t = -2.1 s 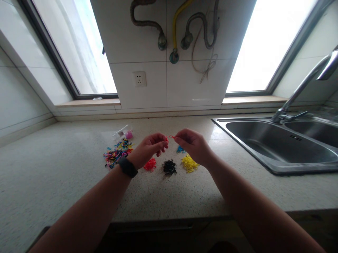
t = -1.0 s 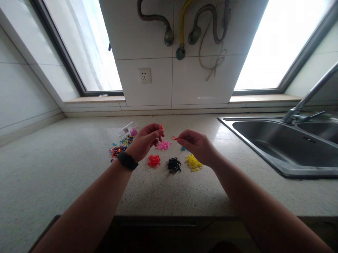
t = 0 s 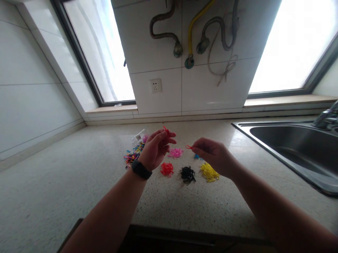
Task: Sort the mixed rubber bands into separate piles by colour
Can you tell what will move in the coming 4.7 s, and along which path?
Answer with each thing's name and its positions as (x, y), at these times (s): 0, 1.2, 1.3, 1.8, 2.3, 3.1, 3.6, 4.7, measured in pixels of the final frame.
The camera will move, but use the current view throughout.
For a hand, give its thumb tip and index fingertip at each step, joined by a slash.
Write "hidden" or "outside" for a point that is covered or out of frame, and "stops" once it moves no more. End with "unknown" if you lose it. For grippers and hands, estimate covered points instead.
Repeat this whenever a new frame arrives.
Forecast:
red rubber band: (165, 131) (177, 141) (180, 142) (182, 148) (179, 143) (170, 150) (166, 164) (166, 164)
red rubber band: (189, 148) (184, 142) (184, 140) (185, 146) (191, 142) (191, 145) (190, 147) (190, 149)
left hand: (167, 132)/(167, 133) (178, 143)/(177, 144) (180, 145)/(179, 147) (184, 149)/(183, 152) (178, 143)/(179, 142) (169, 152)/(164, 150) (166, 166)/(162, 160) (163, 164)/(165, 163)
right hand: (192, 149)/(192, 151) (185, 146)/(183, 144) (186, 145)/(183, 141) (186, 147)/(185, 148) (194, 141)/(193, 141) (193, 143)/(193, 143) (192, 144)/(191, 145) (191, 147)/(191, 148)

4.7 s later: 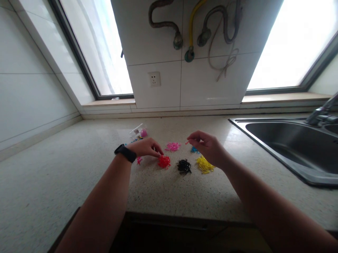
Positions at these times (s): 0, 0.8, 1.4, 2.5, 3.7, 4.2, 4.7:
red rubber band: (187, 143) (207, 126) (204, 130) (167, 158) hidden hidden hidden
left hand: (161, 157)/(163, 156) (160, 147)/(159, 149) (160, 146)/(158, 149) (156, 138)/(154, 141) (147, 137)/(147, 138) (148, 142)/(148, 143) (152, 136)/(153, 135)
right hand: (189, 141)/(188, 142) (209, 129)/(208, 126) (208, 130)/(208, 128) (170, 160)/(167, 159) (192, 147)/(191, 148) stops

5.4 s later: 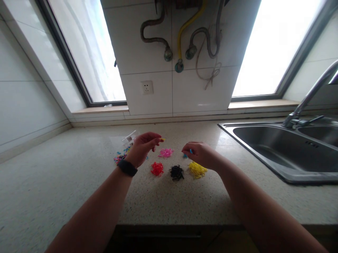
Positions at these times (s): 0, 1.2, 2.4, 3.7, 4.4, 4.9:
yellow rubber band: (162, 141) (169, 143) (193, 165) hidden hidden hidden
blue rubber band: (146, 157) (146, 157) (146, 157) (146, 156) (156, 151) (169, 145)
left hand: (160, 140)/(160, 138) (166, 144)/(166, 143) (193, 167)/(194, 167) (123, 126)/(128, 130) (127, 129)/(132, 133) (134, 129)/(137, 134)
right hand: (184, 152)/(183, 154) (184, 151)/(183, 153) (189, 143)/(188, 144) (149, 155)/(149, 154) (161, 151)/(159, 152) (172, 147)/(171, 147)

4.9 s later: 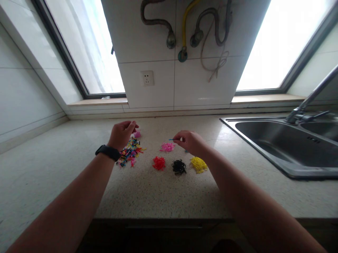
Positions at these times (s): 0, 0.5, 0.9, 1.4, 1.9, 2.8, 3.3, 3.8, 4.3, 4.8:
blue rubber band: (172, 139) (179, 137) (180, 136) (185, 130) (188, 128) (192, 124) (191, 124) (189, 127) (188, 132) (194, 146)
left hand: (135, 122)/(138, 128) (123, 128)/(126, 132) (124, 127)/(128, 131) (125, 127)/(129, 132) (122, 127)/(125, 131) (124, 127)/(127, 132) (128, 129)/(131, 134) (130, 130)/(133, 135) (131, 132)/(134, 136) (133, 132)/(134, 137)
right hand: (175, 141)/(174, 141) (183, 140)/(182, 140) (183, 139)/(181, 140) (186, 132)/(184, 134) (189, 129)/(186, 131) (193, 127)/(190, 128) (193, 126)/(190, 129) (191, 130)/(190, 130) (190, 133)/(189, 133) (197, 145)/(194, 146)

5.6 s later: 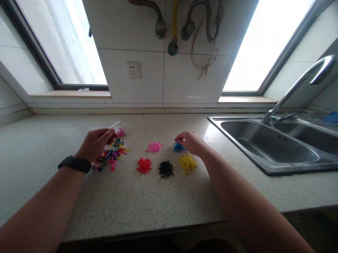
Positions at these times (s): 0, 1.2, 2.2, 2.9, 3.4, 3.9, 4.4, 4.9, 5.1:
red rubber band: hidden hidden (124, 147) (143, 136) (155, 140) (156, 146) (146, 148) (142, 160) (141, 163)
left hand: (115, 132)/(116, 138) (118, 138)/(120, 141) (125, 140)/(125, 140) (138, 138)/(138, 136) (151, 143)/(149, 142) (150, 150)/(149, 148) (143, 150)/(145, 149) (139, 160)/(142, 160) (137, 164)/(138, 163)

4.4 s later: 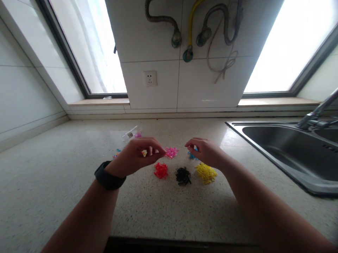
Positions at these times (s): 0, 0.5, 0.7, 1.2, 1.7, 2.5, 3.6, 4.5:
red rubber band: (165, 155) (159, 165) (158, 168) hidden hidden hidden hidden hidden
black rubber band: hidden hidden hidden hidden hidden hidden (139, 152) (185, 153)
left hand: (163, 156)/(164, 155) (157, 165)/(159, 165) (154, 169)/(155, 168) (153, 156)/(152, 157) (125, 126)/(123, 132) (124, 126)/(124, 131) (128, 127)/(128, 131) (136, 132)/(136, 136)
right hand: (189, 148)/(186, 148) (189, 149)/(186, 150) (189, 150)/(186, 151) (189, 151)/(186, 152) (187, 151)/(185, 152) (139, 157)/(141, 155) (139, 153)/(139, 153) (186, 154)/(187, 152)

